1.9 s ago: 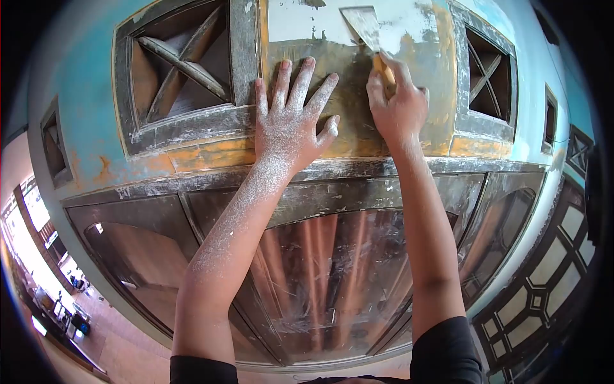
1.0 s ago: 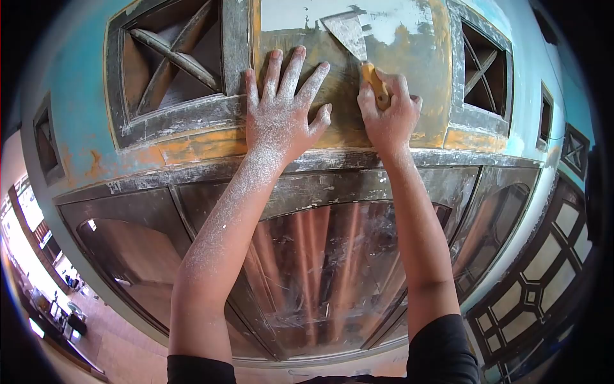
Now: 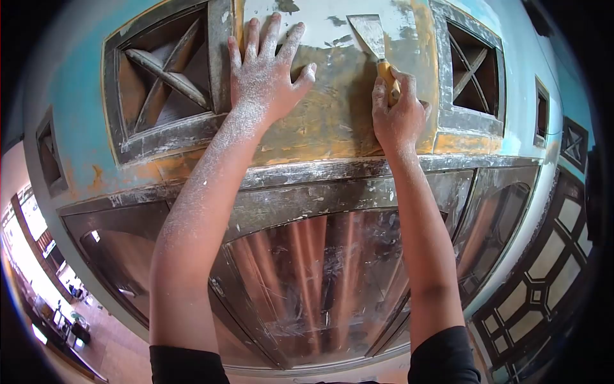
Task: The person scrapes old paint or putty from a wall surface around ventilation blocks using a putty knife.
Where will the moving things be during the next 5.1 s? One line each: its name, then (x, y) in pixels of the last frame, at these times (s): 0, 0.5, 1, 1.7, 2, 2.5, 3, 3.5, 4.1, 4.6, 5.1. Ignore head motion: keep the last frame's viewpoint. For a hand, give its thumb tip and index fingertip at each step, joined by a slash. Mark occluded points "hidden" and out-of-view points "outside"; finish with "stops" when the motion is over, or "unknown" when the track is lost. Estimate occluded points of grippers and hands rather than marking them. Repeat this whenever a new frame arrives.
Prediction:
putty knife with yellow handle: (380, 57) (399, 42) (417, 53) (398, 103) (385, 109) (387, 100) (383, 89) (371, 54) (357, 84) (332, 37) (338, 58)
left hand: (307, 64)/(299, 22) (303, 66)/(297, 26) (298, 66)/(287, 28) (313, 98)/(306, 55) unknown
right hand: (375, 80)/(390, 71) (395, 61)/(408, 56) (411, 73)/(423, 70) (395, 131)/(407, 120) (381, 138)/(393, 128) (385, 128)/(398, 117) (380, 116)/(394, 105) (371, 80)/(386, 72) (358, 114)/(370, 97) (338, 63)/(351, 50) (344, 88)/(354, 72)

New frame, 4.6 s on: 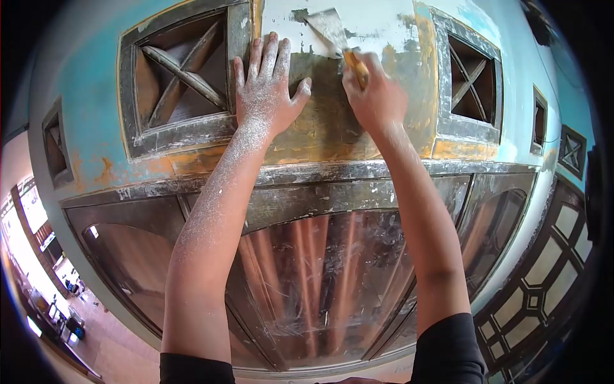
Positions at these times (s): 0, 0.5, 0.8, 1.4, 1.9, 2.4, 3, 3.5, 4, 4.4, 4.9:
putty knife with yellow handle: (342, 48) (347, 68) (387, 56) outside outside outside outside outside outside outside outside
left hand: (304, 78)/(286, 37) (302, 80)/(285, 39) (299, 94)/(287, 51) (330, 21)/outside (323, 3)/outside (321, 6)/outside (332, 24)/outside (358, 56)/(349, 15) unknown
right hand: (348, 72)/(360, 61) (352, 96)/(361, 82) (389, 77)/(398, 68) outside outside outside outside outside (432, 9)/(440, 3) outside outside

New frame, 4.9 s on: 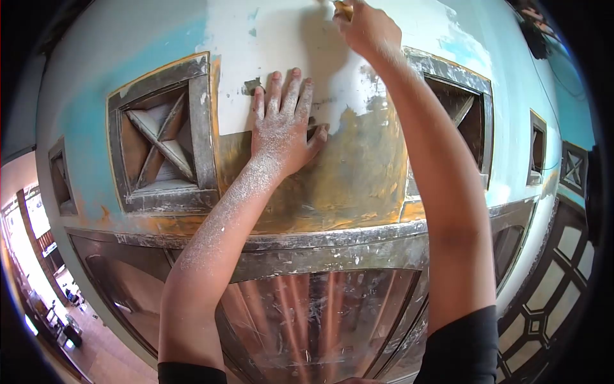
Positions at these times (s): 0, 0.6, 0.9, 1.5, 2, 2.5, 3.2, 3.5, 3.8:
putty knife with yellow handle: (339, 6) (280, 4) (324, 3) (342, 101) (339, 188) (299, 184) (235, 192) (227, 196) (221, 181)
left hand: (319, 126)/(305, 79) (271, 81)/(249, 45) (272, 84)/(250, 48) (278, 117)/(257, 78) (313, 216)/(307, 178) (297, 200)/(293, 187) (238, 211)/(237, 194) (228, 216)/(236, 207) (223, 195)/(228, 201)
right hand: (339, 18)/(350, 9) (278, 2)/outside (320, 10)/(331, 5) (347, 129)/(358, 113) (340, 217)/(352, 199) (312, 221)/(304, 197) (351, 148)/(355, 121) (351, 153)/(355, 124) (351, 155)/(356, 126)

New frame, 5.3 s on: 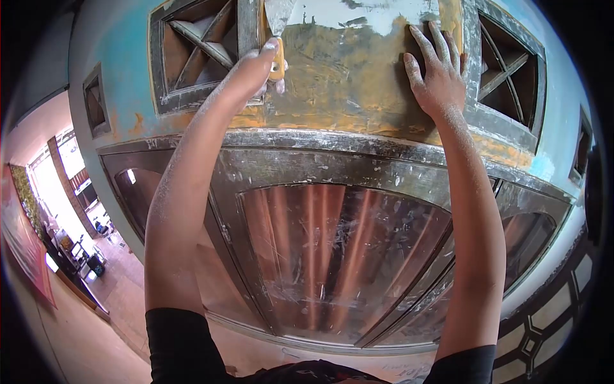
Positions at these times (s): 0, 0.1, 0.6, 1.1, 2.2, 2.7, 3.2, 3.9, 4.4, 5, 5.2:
putty knife with yellow handle: (276, 36) (275, 33) (263, 1) outside outside outside (320, 54) (403, 43) (392, 31) (383, 43) (384, 43)
left hand: (279, 44)/(282, 69) (275, 37)/(281, 61) (265, 7)/(268, 29) (231, 9)/outside outside outside (326, 93)/(315, 51) (324, 58)/(316, 49) (313, 40)/(307, 15) (320, 47)/(311, 10) (321, 47)/(311, 10)

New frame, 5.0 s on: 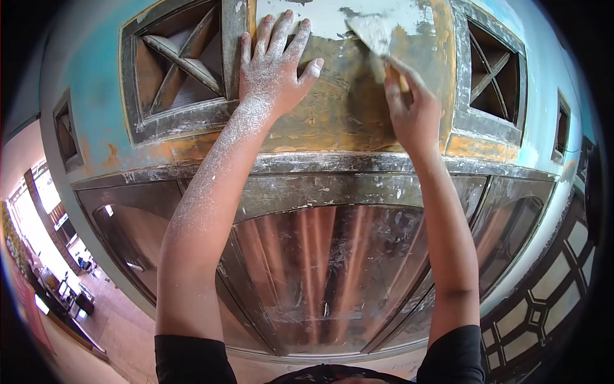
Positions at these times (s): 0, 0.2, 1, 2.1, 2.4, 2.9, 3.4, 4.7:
putty knife with yellow handle: (385, 55) (385, 55) (387, 53) (411, 63) (422, 21) (426, 9) (475, 13) outside
left hand: (316, 60)/(307, 19) (317, 60)/(306, 20) (317, 59)/(304, 20) (313, 64)/(306, 23) (340, 36)/outside (358, 28)/outside unknown
right hand: (387, 80)/(389, 58) (390, 80)/(395, 63) (383, 85)/(398, 65) (412, 87)/(428, 83) (426, 39)/(433, 45) (426, 23)/(434, 33) (478, 25)/(483, 27) (496, 10)/(502, 12)

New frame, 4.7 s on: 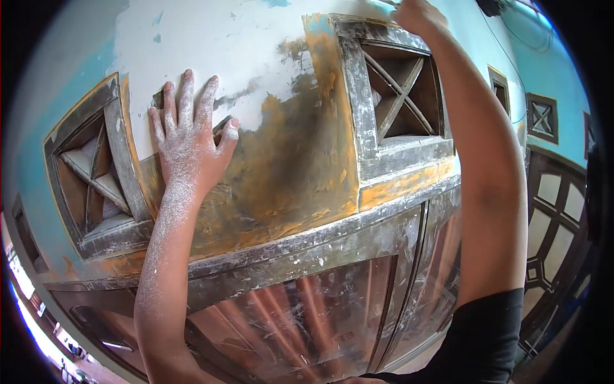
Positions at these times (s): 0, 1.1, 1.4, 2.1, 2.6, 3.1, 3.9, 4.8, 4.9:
putty knife with yellow handle: (390, 3) (394, 10) (395, 12) (406, 12) outside outside outside outside outside
left hand: (223, 119)/(212, 78) (222, 121)/(211, 80) (225, 120)/(212, 78) (226, 122)/(211, 79) (225, 123)/(211, 80) (225, 122)/(211, 80) (226, 121)/(210, 79) (231, 135)/(216, 89) (234, 139)/(219, 92)
right hand: (398, 14)/(407, 13) outside (402, 21)/(409, 19) (411, 21)/(418, 19) outside (370, 5)/(380, 0) outside outside outside

